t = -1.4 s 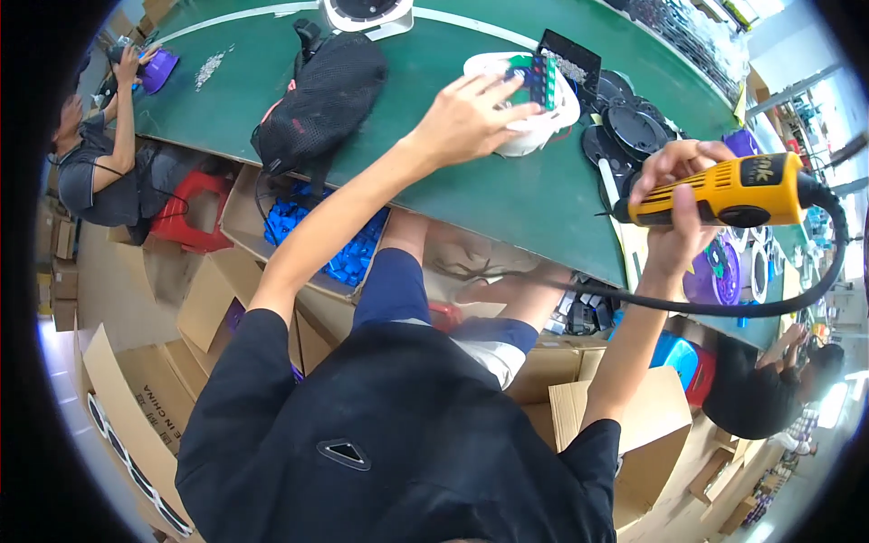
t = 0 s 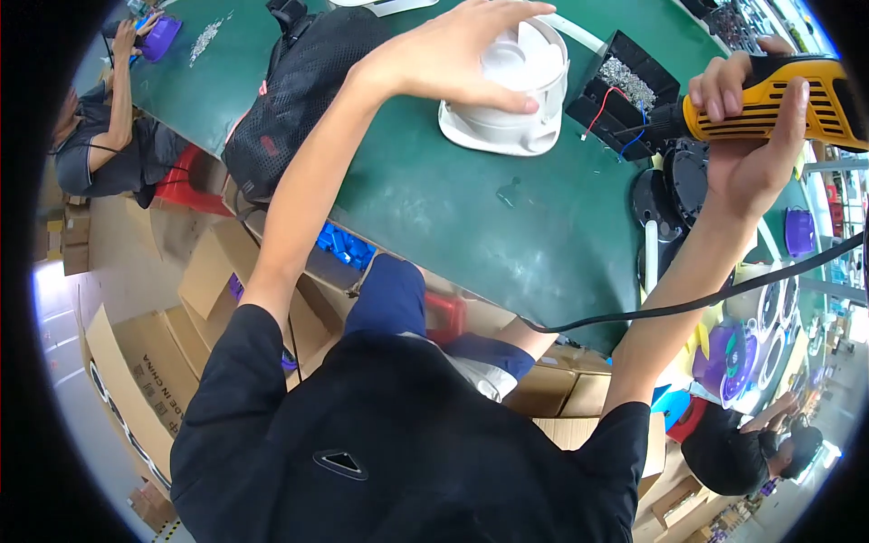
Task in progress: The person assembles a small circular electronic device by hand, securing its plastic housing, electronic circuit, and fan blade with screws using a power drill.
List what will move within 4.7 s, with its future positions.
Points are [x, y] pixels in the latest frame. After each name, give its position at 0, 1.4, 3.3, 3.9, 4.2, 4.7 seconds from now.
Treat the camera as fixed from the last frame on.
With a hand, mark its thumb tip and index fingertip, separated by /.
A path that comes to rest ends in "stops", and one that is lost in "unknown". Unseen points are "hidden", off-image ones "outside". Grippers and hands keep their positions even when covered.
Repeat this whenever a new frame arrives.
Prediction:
yellow power drill: [774, 106] [810, 118] [802, 113] [806, 118] [796, 112] [786, 103]
white fan housing with circuit board: [505, 87] outside hidden outside [403, 95] [421, 93]
left hand: [513, 104]/[544, 14] outside outside outside [398, 65]/outside [444, 95]/[398, 11]
right hand: [792, 87]/[739, 29] [807, 98]/[775, 51] [815, 112]/[794, 73] [799, 100]/[776, 59] [786, 89]/[758, 47] [779, 80]/[747, 27]

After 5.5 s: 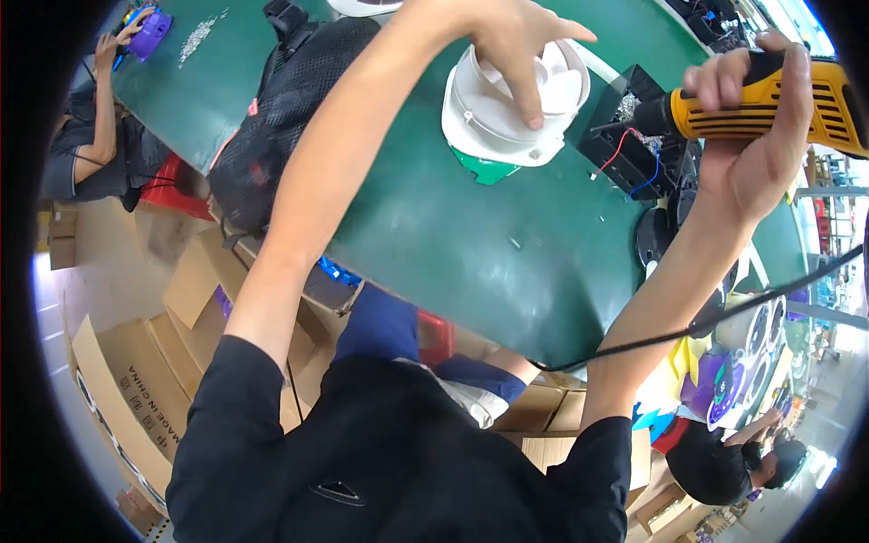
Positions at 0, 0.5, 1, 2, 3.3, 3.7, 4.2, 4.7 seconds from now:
yellow power drill: [767, 106] [729, 95] [713, 91] [769, 108] [734, 86] [730, 78] [700, 39] [728, 37]
white fan housing with circuit board: [513, 100] [531, 102] [530, 104] [522, 90] [526, 79] stops
left hand: [528, 116]/[576, 56] [552, 137]/[588, 52] [551, 137]/[585, 56] [577, 99]/[600, 44] [560, 99]/[581, 23] [562, 101]/[582, 26] [557, 104]/[586, 34] [561, 95]/[569, 21]
right hand: [811, 82]/[760, 41] [782, 44]/[721, 15] [781, 27]/[709, 7] [809, 78]/[771, 44] [778, 14]/[732, 25] [774, 15]/[728, 25] outside outside

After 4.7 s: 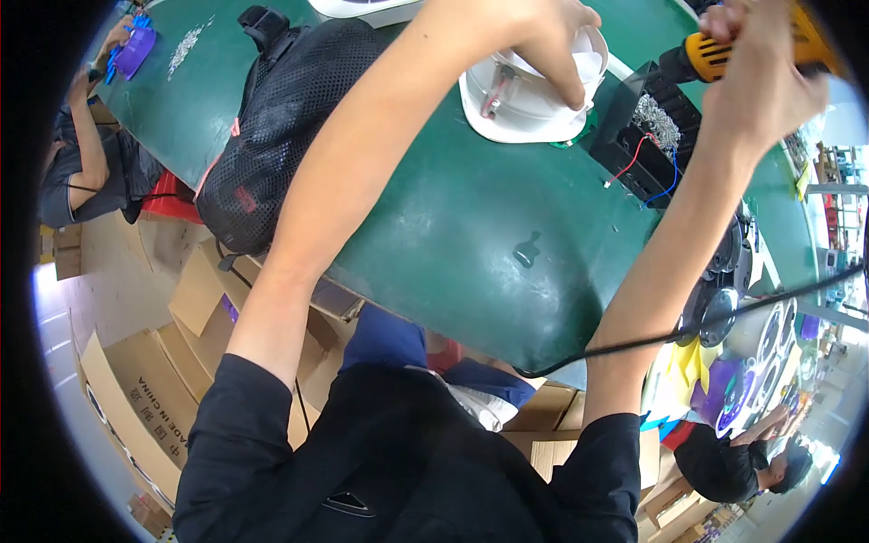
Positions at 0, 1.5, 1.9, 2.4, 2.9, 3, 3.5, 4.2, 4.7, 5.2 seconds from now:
yellow power drill: [760, 48] [711, 40] [779, 73] [739, 44] [755, 57] [752, 55] [743, 55] [764, 61] [708, 38] [704, 38]
white fan housing with circuit board: [532, 81] [534, 73] [544, 74] [540, 72] [543, 74] [542, 74] [534, 71] [520, 67] [520, 64] [526, 67]
left hand: [574, 102]/[581, 18] [572, 95]/[591, 19] [595, 88]/[557, 11] [596, 82]/[554, 7] [596, 85]/[566, 11] [603, 101]/[581, 16] unknown

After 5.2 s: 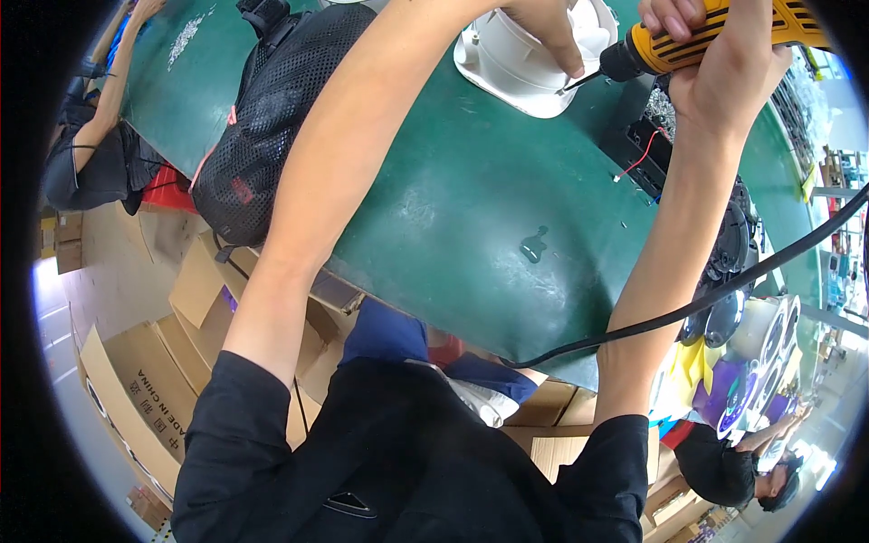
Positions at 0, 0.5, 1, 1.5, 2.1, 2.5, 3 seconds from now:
yellow power drill: [720, 30] [760, 50] [804, 84] [841, 135] [822, 161] hidden [847, 159]
white fan housing with circuit board: [534, 54] [533, 53] [540, 48] [575, 53] [621, 51] outside outside
left hand: [574, 73]/outside [567, 72]/outside [599, 83]/[604, 61] [556, 68]/[563, 64] [507, 74]/outside [561, 14]/outside [578, 156]/[593, 124]

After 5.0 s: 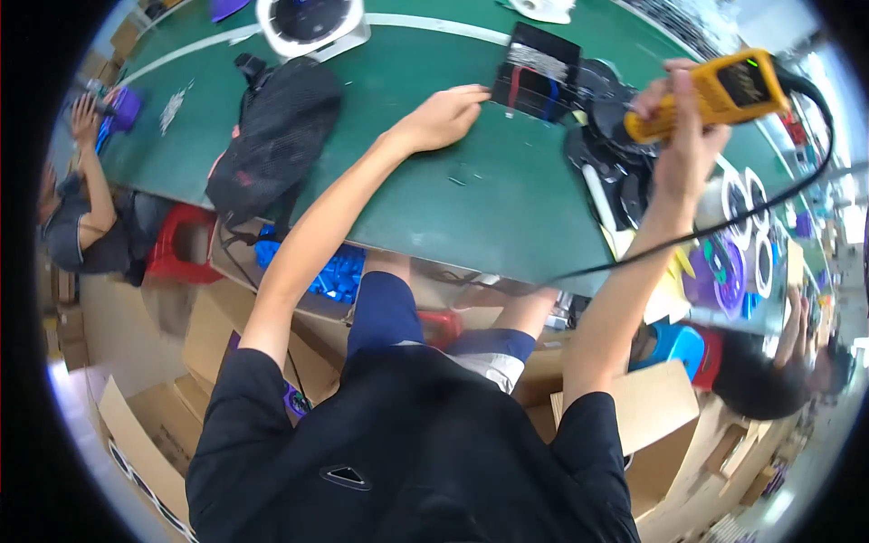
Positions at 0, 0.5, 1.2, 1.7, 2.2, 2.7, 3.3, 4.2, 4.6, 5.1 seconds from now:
yellow power drill: [706, 99] [515, 40] [447, 116] stops
pale yellow paper sheet: [668, 265] [668, 265] [705, 243] [572, 380] [469, 363] [328, 228] [373, 186] [434, 185] stops
left hand: [476, 108]/[486, 94] [496, 111]/[507, 88] [418, 228]/[452, 195] [407, 309]/[420, 280] [430, 365]/[444, 340] [313, 168]/[326, 167] [345, 154]/[353, 141] [449, 205]/[470, 158] [458, 214]/[467, 161] [441, 218]/[446, 165]
right hand: [673, 70]/[668, 65] [539, 176]/[621, 81] [738, 244]/[740, 246] [643, 368]/[656, 357] [543, 337]/[545, 334] [531, 257]/[531, 251] [477, 171]/[480, 160] [529, 169]/[532, 171] [534, 167]/[535, 172] [534, 164]/[536, 169]

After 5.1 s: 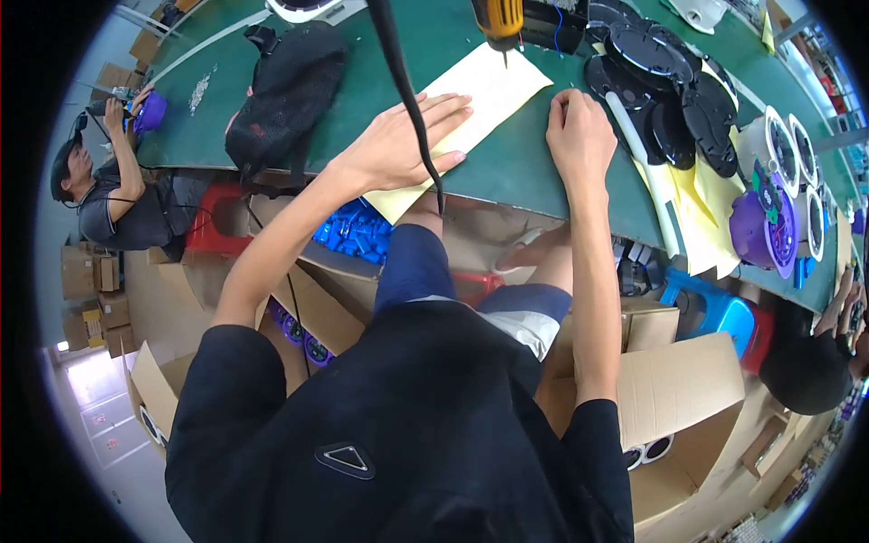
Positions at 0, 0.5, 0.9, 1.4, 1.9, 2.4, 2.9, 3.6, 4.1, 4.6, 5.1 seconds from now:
pale yellow paper sheet: [455, 125] [435, 154] [440, 154] [437, 143] [416, 102] [400, 120] [396, 105] [470, 159] [448, 158] [451, 180] [488, 137]
left hand: [463, 155]/[467, 102] [481, 158]/[489, 106] [491, 103]/[468, 103] [475, 160]/[489, 114] [445, 83]/[453, 71] [425, 124]/[444, 104] [380, 131]/[392, 108] [488, 189]/[472, 186] [460, 162]/[462, 154] [481, 198]/[506, 181] [475, 125]/[469, 105]
right hand: [562, 99]/[565, 106] [563, 101]/[564, 106] [564, 100]/[567, 105] [572, 100]/[576, 101] [567, 96]/[570, 98] [569, 97]/[573, 98] [575, 102]/[579, 103] [582, 106]/[587, 108] [585, 100]/[587, 104] [584, 107]/[587, 110] [563, 103]/[565, 106]

